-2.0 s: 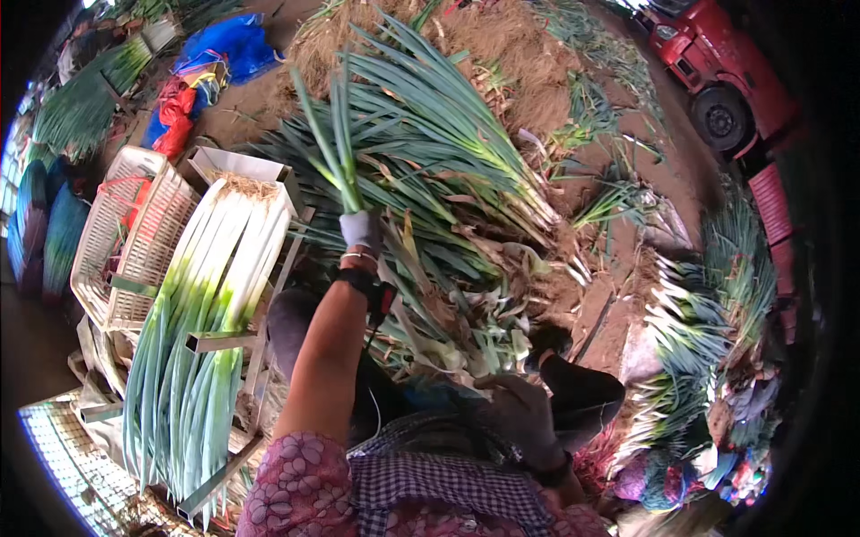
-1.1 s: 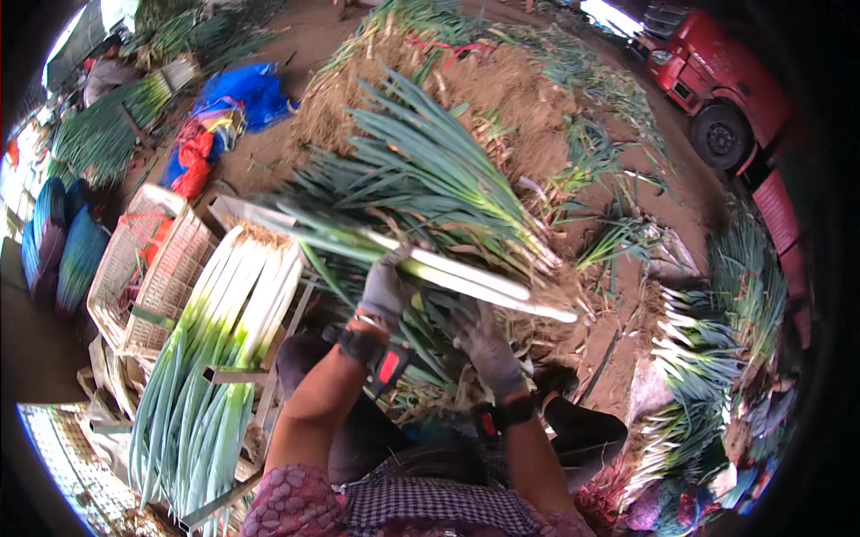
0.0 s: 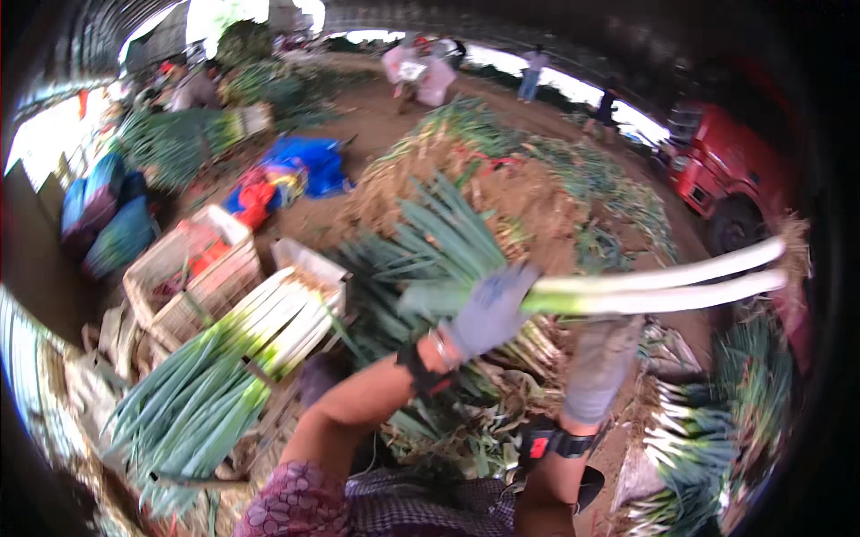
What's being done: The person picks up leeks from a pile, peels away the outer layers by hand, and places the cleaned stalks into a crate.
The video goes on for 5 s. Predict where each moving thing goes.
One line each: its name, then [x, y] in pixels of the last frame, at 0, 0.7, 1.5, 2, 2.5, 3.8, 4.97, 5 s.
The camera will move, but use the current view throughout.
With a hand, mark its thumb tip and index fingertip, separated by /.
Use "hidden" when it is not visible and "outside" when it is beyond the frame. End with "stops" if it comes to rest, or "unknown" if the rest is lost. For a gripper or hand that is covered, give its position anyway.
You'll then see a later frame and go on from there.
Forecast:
pair of leeks: [540, 295] [199, 327] hidden hidden hidden hidden hidden hidden
thick leek: hidden hidden hidden [438, 333] [429, 349] [416, 295] stops
left hand: [523, 303]/[533, 276] [188, 332]/[186, 322] [410, 308]/[411, 277] [429, 335]/[428, 320] [424, 332]/[433, 336] [411, 289]/[423, 291] [415, 287]/[430, 310] [413, 288]/[427, 309]
right hand: [622, 326]/[618, 296] [454, 394]/[448, 392] [418, 451]/[423, 442] [466, 393]/[475, 399] [459, 430]/[475, 402] [454, 367]/[464, 356] [413, 332]/[419, 328] [411, 333]/[418, 330]

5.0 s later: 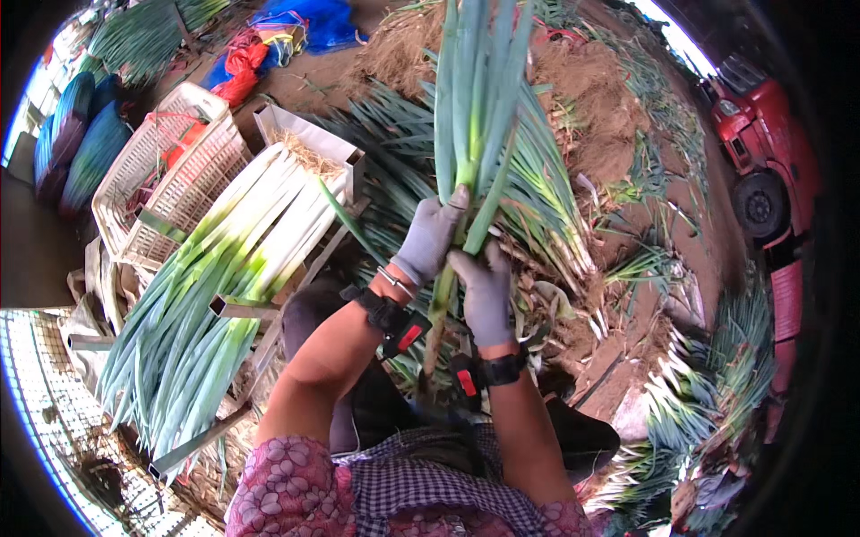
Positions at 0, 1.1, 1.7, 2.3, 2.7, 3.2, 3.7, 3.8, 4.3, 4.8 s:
thick leek: [462, 199] [449, 200] [409, 167] [401, 156] [416, 172] [421, 181] [429, 235] [434, 242] [425, 218] [372, 162]
left hand: [462, 187]/[475, 214] [465, 192]/[464, 186] [424, 151]/[416, 151] [430, 152]/[429, 160] [439, 160]/[436, 167] [443, 175]/[441, 183] [448, 230]/[448, 238] [446, 240]/[447, 248] [437, 212]/[436, 218] [405, 155]/[397, 166]
right hand: [454, 254]/[460, 246] [458, 269]/[467, 264] [475, 342]/[475, 332] [458, 347]/[461, 334] [468, 315]/[473, 309] [518, 292]/[499, 289] [490, 359]/[500, 352] [494, 372]/[503, 369] [485, 334]/[486, 326] [496, 355]/[493, 353]

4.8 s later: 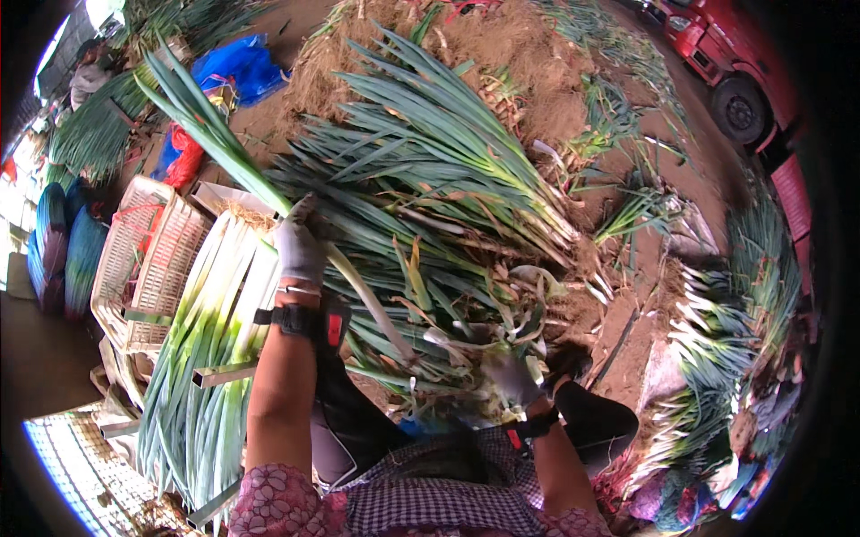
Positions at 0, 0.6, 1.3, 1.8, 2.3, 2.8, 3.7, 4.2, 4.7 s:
thick leek: [292, 215] [301, 244] [296, 243] [183, 344] hidden hidden hidden hidden hidden
long white leek: hidden [397, 222] [384, 237] [383, 245] [423, 282] [463, 248] [376, 338] [378, 342] [347, 336]
left hand: [321, 197]/[316, 210] [326, 238]/[329, 225] [309, 224]/[322, 219] [178, 347]/[183, 339] [422, 278]/[427, 226] [454, 270]/[471, 243] [370, 362]/[395, 324] [369, 365]/[394, 341] [354, 370]/[378, 333]
right hand: [483, 361]/[482, 357] [441, 245]/[446, 230] [469, 304]/[469, 311] [465, 309]/[466, 311] [584, 377]/[575, 366] [533, 301]/[561, 257] [590, 282]/[588, 279] [559, 307]/[557, 300] [649, 280]/[657, 266]

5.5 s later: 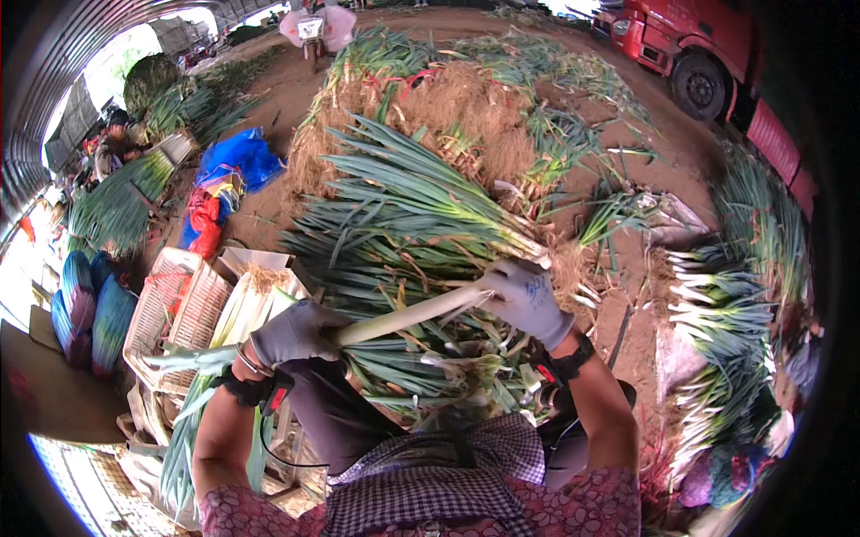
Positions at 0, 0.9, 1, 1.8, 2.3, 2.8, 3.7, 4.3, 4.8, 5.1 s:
long white leek: [336, 337] [333, 367] [358, 388] [170, 393] [201, 390] [218, 359] [218, 359] [218, 359] hidden hidden
left hand: [339, 356]/[351, 328] [331, 391]/[340, 369] [356, 409]/[362, 391] [177, 407]/[175, 401] [205, 407]/[207, 399] [278, 404]/[265, 391] [274, 417]/[265, 408] [248, 378]/[238, 365] [269, 364]/[270, 347] [263, 361]/[265, 346]
right hand: [484, 299]/[487, 288] [517, 262]/[525, 240] [566, 268]/[562, 261] [472, 304]/[469, 301] [337, 335]/[328, 316] [385, 362]/[391, 361] [296, 326]/[298, 329] [299, 328]/[297, 326] [284, 326]/[275, 318] [316, 305]/[302, 291]

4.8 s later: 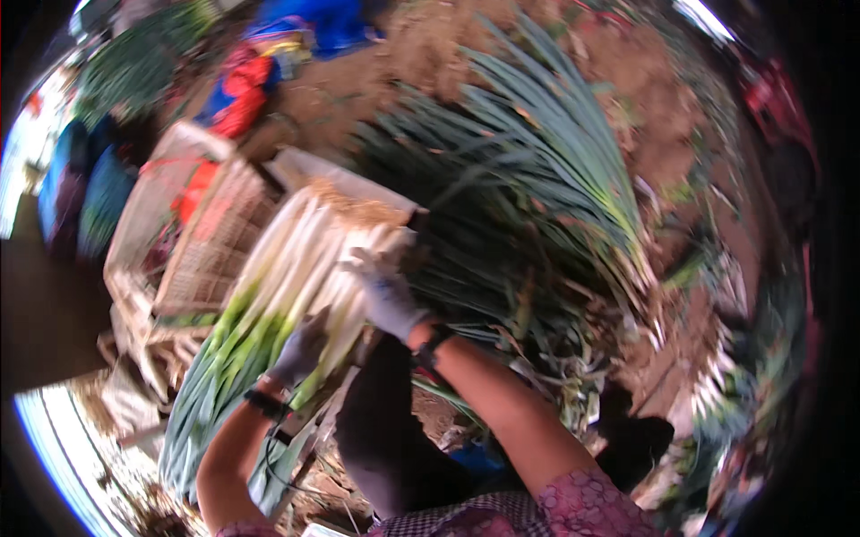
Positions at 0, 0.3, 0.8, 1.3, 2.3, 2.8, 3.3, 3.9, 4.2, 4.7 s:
leek with splayed leaves: hidden hidden [520, 297] [547, 289] [572, 289] [577, 282] [555, 291] [556, 284] [534, 267] [528, 281]
left hand: [323, 337]/[327, 309] [315, 332]/[320, 307] [574, 358]/[596, 320] [554, 312]/[547, 312] [582, 275]/[580, 263] [571, 270]/[584, 263] [569, 277]/[572, 283] [558, 255]/[566, 261] [561, 260]/[565, 270] [541, 262]/[536, 282]
right hand: [360, 290]/[347, 275] [423, 279]/[411, 255] [555, 324]/[557, 321] [589, 344]/[597, 333] [574, 313]/[581, 299] [571, 395]/[580, 368] [562, 333]/[564, 308] [567, 383]/[588, 349] [559, 391]/[551, 382] [570, 437]/[565, 427]

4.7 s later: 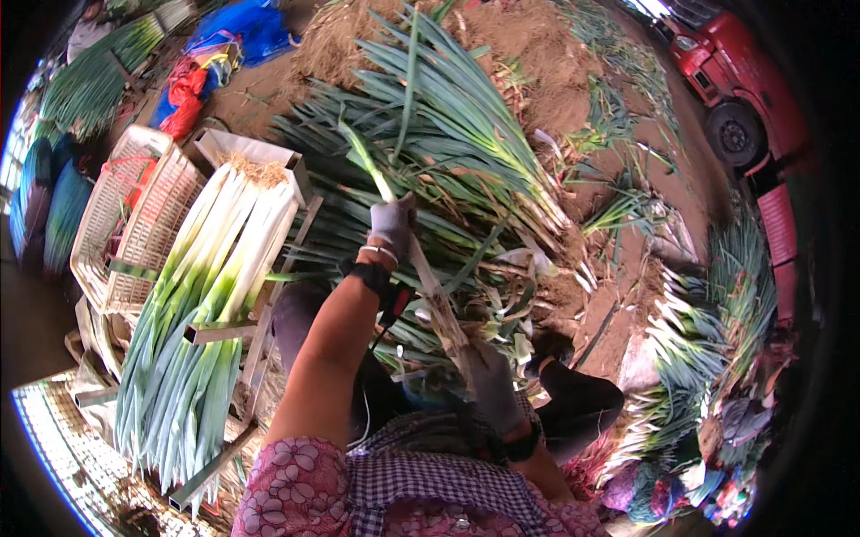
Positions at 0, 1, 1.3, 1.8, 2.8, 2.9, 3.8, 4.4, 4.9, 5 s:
leek with splayed leaves: [391, 201] [367, 194] [363, 190] [434, 209] [413, 193] [418, 193] [396, 181] [371, 158] [379, 169] [384, 177]
leek with loose skin: hidden [441, 253] [430, 257] [507, 207] [436, 179] [440, 181] [427, 199] [405, 180] [415, 195] [420, 198]
left hand: [412, 193]/[410, 211] [391, 191]/[401, 203] [389, 188]/[400, 197] [456, 207]/[458, 224] [427, 212]/[414, 201] [426, 210]/[413, 195] [429, 182]/[423, 176] [406, 156]/[400, 162] [416, 168]/[411, 173] [419, 177]/[416, 183]
right hand: [464, 347]/[461, 341] [486, 289]/[492, 277] [486, 278]/[490, 273] [545, 257]/[556, 248] [446, 219]/[451, 206] [450, 216]/[452, 206] [434, 227]/[441, 214] [477, 349]/[479, 337] [430, 268]/[440, 237] [425, 240]/[431, 215]

